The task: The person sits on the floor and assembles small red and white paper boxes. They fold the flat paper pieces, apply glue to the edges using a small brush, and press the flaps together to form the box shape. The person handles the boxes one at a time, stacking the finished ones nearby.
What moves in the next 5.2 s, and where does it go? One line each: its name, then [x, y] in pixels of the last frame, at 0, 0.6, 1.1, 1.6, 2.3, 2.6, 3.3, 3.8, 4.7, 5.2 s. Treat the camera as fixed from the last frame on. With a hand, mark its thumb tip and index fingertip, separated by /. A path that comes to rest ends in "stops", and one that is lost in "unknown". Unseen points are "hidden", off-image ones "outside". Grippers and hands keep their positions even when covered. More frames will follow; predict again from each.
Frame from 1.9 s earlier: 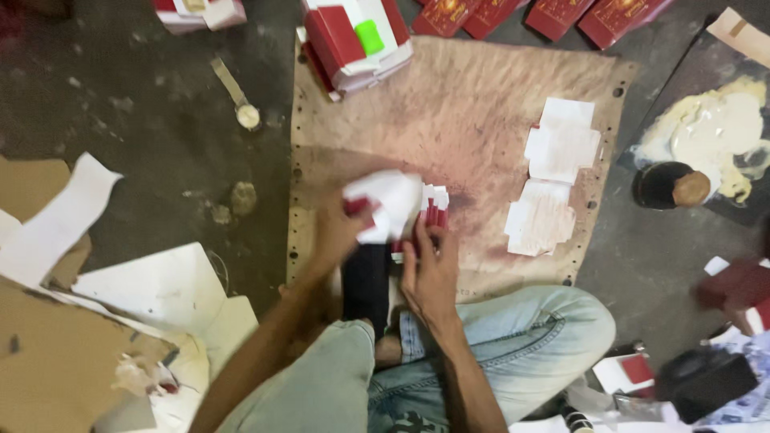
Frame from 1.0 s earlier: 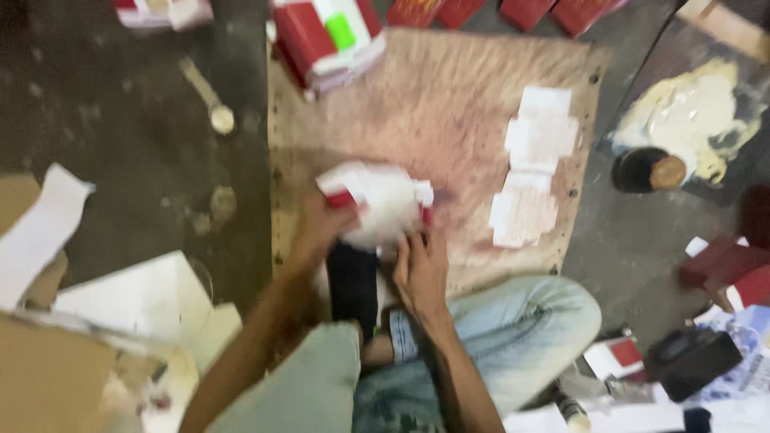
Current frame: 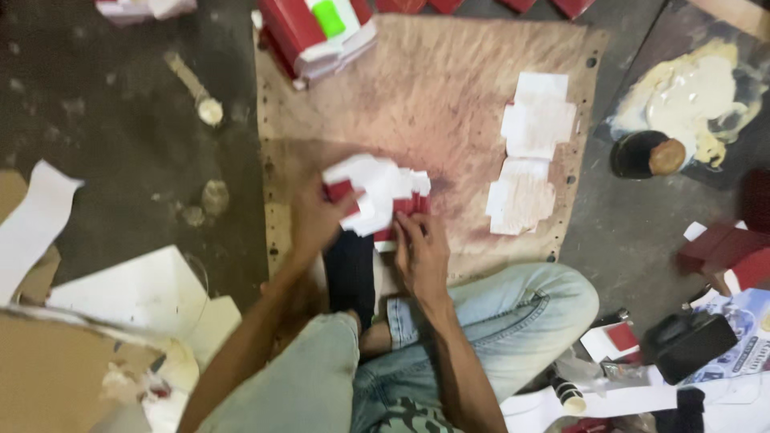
stack of red and white paper box blanks: [367, 192] [378, 192] [408, 213] [385, 200] [376, 190] [373, 191] [388, 227] [411, 219] [407, 208] [425, 213]
left hand: [363, 195]/[350, 186] [385, 203]/[370, 191] [394, 213]/[383, 190] [377, 203]/[368, 186] [385, 204]/[384, 192] [380, 203]/[371, 188] [371, 226]/[354, 218] [402, 214]/[389, 190] [393, 210]/[381, 206] [405, 224]/[411, 197]
right hand: [403, 228]/[404, 213] [422, 242]/[422, 226] [428, 248]/[427, 227] [422, 243]/[425, 219] [419, 249]/[423, 229] [415, 245]/[420, 228] [426, 235]/[430, 221] [437, 242]/[438, 221] [421, 242]/[427, 228] [420, 249]/[431, 227]

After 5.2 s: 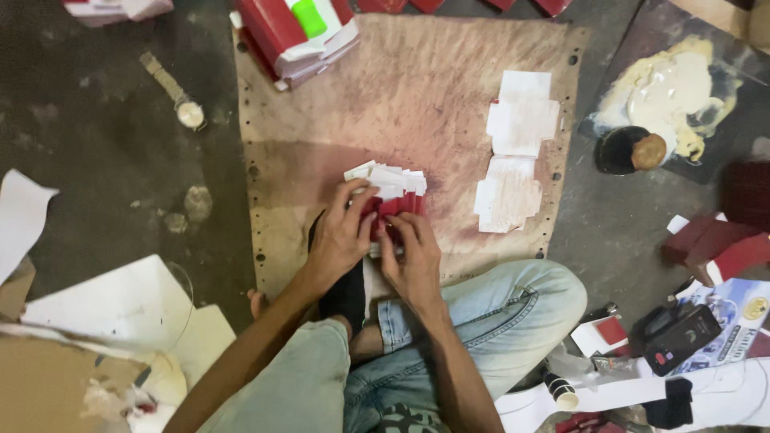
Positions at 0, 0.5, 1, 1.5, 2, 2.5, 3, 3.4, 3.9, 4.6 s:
stack of red and white paper box blanks: [387, 202] [377, 199] [383, 202] [374, 205] [400, 180] [365, 221] [390, 197] [398, 204] [399, 202] [373, 182]
left hand: [369, 215]/[371, 187] [374, 242]/[383, 196] [377, 235]/[359, 158] [350, 179]/[332, 145] [378, 201]/[374, 184] [380, 214]/[384, 202] [410, 232]/[389, 154] [400, 231]/[400, 168] [389, 209]/[390, 196] [384, 219]/[347, 146]
right hand: [387, 239]/[394, 215] [406, 166]/[416, 145] [392, 212]/[417, 191] [379, 218]/[396, 183] [399, 206]/[428, 158] [406, 202]/[396, 186] [493, 204]/[448, 151] [377, 253]/[400, 173] [423, 189]/[432, 163] [399, 189]/[415, 141]

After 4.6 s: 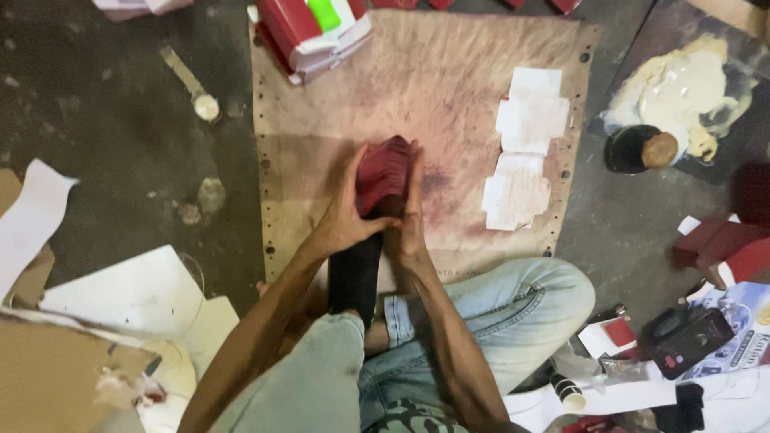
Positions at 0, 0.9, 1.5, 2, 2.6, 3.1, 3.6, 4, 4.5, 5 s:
stack of red and white paper box blanks: [383, 177] [383, 188] [367, 206] [399, 187] [403, 186] [384, 201] [357, 212] [201, 193] [182, 206] [167, 201]
stack of red and white paper box blanks: hidden hidden hidden hidden hidden hidden hidden hidden [300, 1] [356, 179]
left hand: [393, 215]/[358, 141] [366, 177]/[365, 170] [367, 205]/[364, 189] [398, 181]/[394, 163] [404, 178]/[395, 156] [375, 198]/[381, 194] [367, 212]/[369, 208] [207, 198]/[210, 195] [180, 201]/[166, 208] [351, 167]/[362, 159]
right hand: [409, 183]/[425, 136] [377, 208]/[411, 161] [379, 210]/[390, 173] [415, 179]/[431, 144] [499, 161]/[462, 174] [403, 198]/[405, 181] [382, 196]/[388, 157] [343, 137]/[380, 77] [300, 23]/outside [371, 217]/[344, 187]

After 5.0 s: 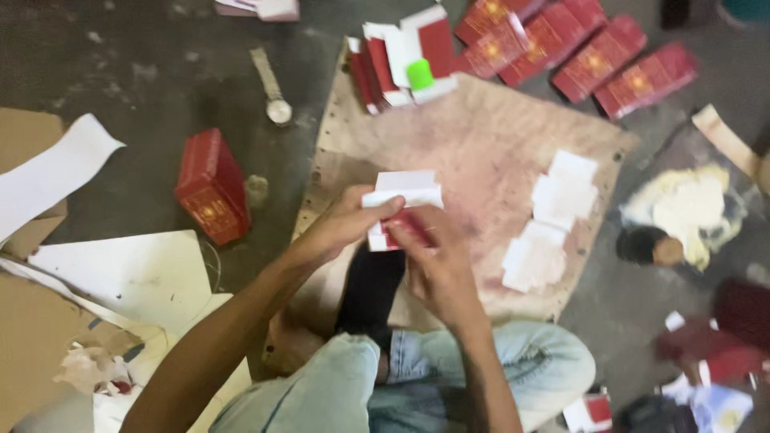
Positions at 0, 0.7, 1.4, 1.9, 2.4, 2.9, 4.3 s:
stack of red and white paper box blanks: [403, 212] [434, 227] [439, 223] [427, 240] [426, 234] [441, 242] [469, 235]
left hand: [400, 199]/[406, 194] [419, 229]/[432, 203] [421, 226]/[414, 201] [421, 247]/[427, 229] [422, 249]/[424, 235] [424, 252]/[425, 235] [426, 263]/[456, 256]
right hand: [407, 250]/[398, 218] [433, 209]/[473, 181] [429, 227]/[456, 209] [450, 255]/[442, 245] [442, 247]/[441, 247] [450, 246]/[453, 246] [471, 240]/[513, 224]

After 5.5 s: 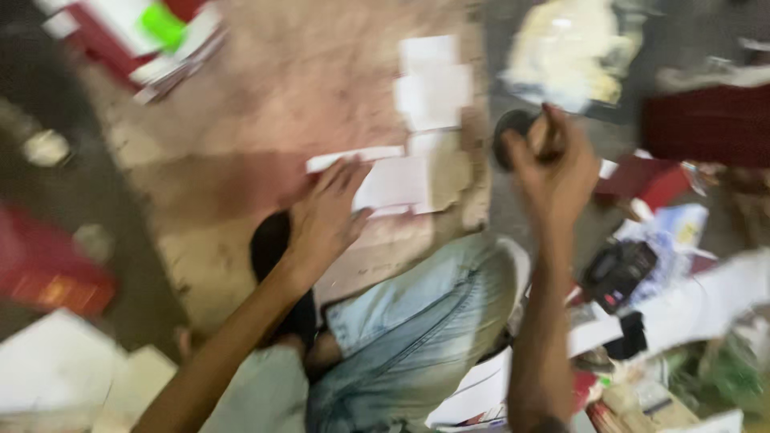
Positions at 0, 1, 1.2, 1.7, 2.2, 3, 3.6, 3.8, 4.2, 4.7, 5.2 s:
round black glue brush with wooden handle: [529, 138] [426, 185] [442, 178] [584, 107] [441, 194] [430, 193] [453, 190] [430, 194] [429, 195] [386, 178] [546, 89]
left hand: [369, 210]/[365, 166] [361, 211]/[375, 177] [366, 214]/[389, 196] [353, 207]/[386, 185] [367, 215]/[350, 150] [354, 204]/[383, 188] [350, 209]/[382, 187] [353, 205]/[384, 188] [359, 208]/[386, 186] [357, 213]/[349, 146] [360, 201]/[359, 187]
right hand: [507, 133]/[537, 106] [411, 181]/[428, 156] [428, 177]/[438, 152] [571, 82]/[612, 66] [405, 200]/[431, 172] [419, 180]/[438, 156] [428, 189]/[465, 175] [412, 185]/[451, 166] [415, 181]/[457, 165] [373, 176]/[408, 152] [514, 109]/[573, 75]

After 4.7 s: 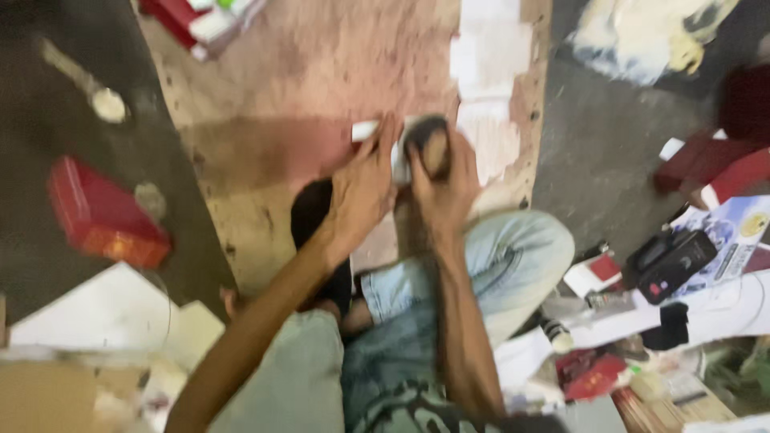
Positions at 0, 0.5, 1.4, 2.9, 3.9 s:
stack of red and white paper box blanks: [402, 149] [405, 152] [411, 156] [334, 176] [347, 185]
round black glue brush with wooden handle: [430, 148] [618, 52] stops
left hand: [395, 183]/[392, 113] [399, 171]/[399, 156] [395, 152]/[422, 111] [309, 214]/[312, 173] [345, 206]/[337, 177]
right hand: [415, 145]/[454, 120] [576, 76]/[654, 36] [416, 201]/[459, 174] [385, 199]/[387, 184] [394, 189]/[387, 176]

